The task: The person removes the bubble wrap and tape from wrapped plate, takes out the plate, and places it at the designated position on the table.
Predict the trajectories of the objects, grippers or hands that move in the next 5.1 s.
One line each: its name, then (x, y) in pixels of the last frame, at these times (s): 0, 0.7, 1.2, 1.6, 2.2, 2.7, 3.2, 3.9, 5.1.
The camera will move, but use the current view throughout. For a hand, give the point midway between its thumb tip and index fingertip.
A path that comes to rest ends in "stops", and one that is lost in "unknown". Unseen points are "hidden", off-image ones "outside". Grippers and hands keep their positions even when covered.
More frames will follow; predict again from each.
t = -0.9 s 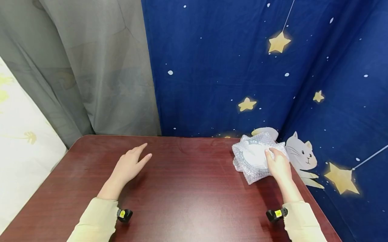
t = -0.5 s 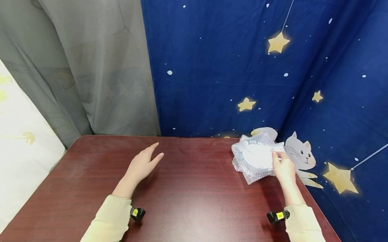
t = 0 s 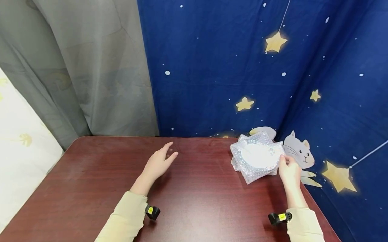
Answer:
left hand: (172, 148) (191, 149) (202, 149) (210, 150) (218, 152) (223, 152) (226, 154) (229, 154) (231, 152)

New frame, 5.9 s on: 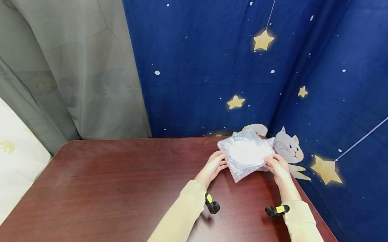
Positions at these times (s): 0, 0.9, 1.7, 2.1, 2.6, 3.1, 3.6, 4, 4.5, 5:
white plate with green lettered rim: (246, 153) (240, 153) (235, 153) (230, 154) (221, 158) (207, 162) (196, 165) (190, 167) (189, 169) (188, 171)
clear bubble wrap sheet: (245, 155) (239, 155) (233, 156) (228, 156) (218, 160) (206, 165) (194, 168) (189, 170) (187, 173) (187, 174)
left hand: (222, 152) (217, 154) (210, 155) (203, 156) (194, 160) (182, 165) (170, 169) (165, 171) (163, 175) (163, 176)
right hand: (265, 156) (259, 157) (254, 160) (249, 161) (239, 164) (227, 167) (215, 169) (209, 170) (207, 174) (206, 175)

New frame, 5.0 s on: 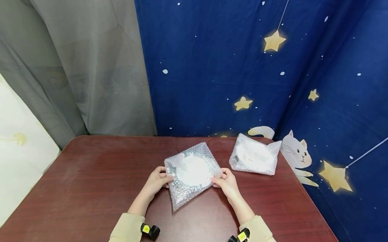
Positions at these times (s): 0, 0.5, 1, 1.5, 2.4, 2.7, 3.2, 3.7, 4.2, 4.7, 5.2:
right hand: (211, 176) (210, 176) (212, 175) (215, 171) (200, 178) (197, 179) (190, 184) (190, 183) (190, 182) (192, 180) (199, 173)

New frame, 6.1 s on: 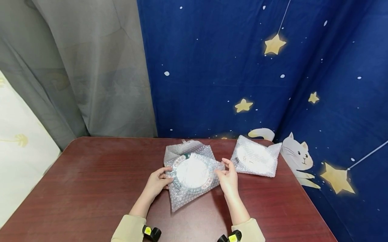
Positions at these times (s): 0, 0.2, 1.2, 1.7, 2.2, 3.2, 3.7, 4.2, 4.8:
white plate with green lettered rim: (193, 173) (193, 173) (189, 171) (188, 169) (188, 166) stops
left hand: (169, 175) (169, 176) (166, 175) (167, 173) (169, 174) (169, 178) (166, 176) (162, 169) (147, 159)
right hand: (216, 165) (217, 165) (220, 168) (218, 171) (219, 174) (224, 175) (223, 175) (223, 180) unknown

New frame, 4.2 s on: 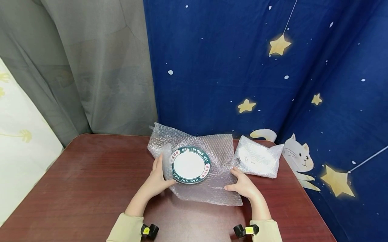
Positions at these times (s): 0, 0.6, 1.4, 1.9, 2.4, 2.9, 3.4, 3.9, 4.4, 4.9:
left hand: (164, 167) (149, 158) (133, 159) (138, 171) (142, 175) (144, 176) (150, 177) (155, 177) (159, 173) (161, 171)

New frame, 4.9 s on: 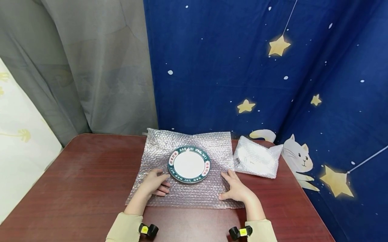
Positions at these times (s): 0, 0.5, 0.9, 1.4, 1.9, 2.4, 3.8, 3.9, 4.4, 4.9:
white plate with green lettered rim: (189, 165) (189, 165) (189, 165) (189, 164) (189, 165) (189, 164) (176, 158) (175, 158) (168, 155) (158, 152)
left hand: (162, 173) (167, 174) (169, 173) (169, 172) (171, 173) (169, 173) (157, 168) (156, 167) (148, 166) (139, 164)

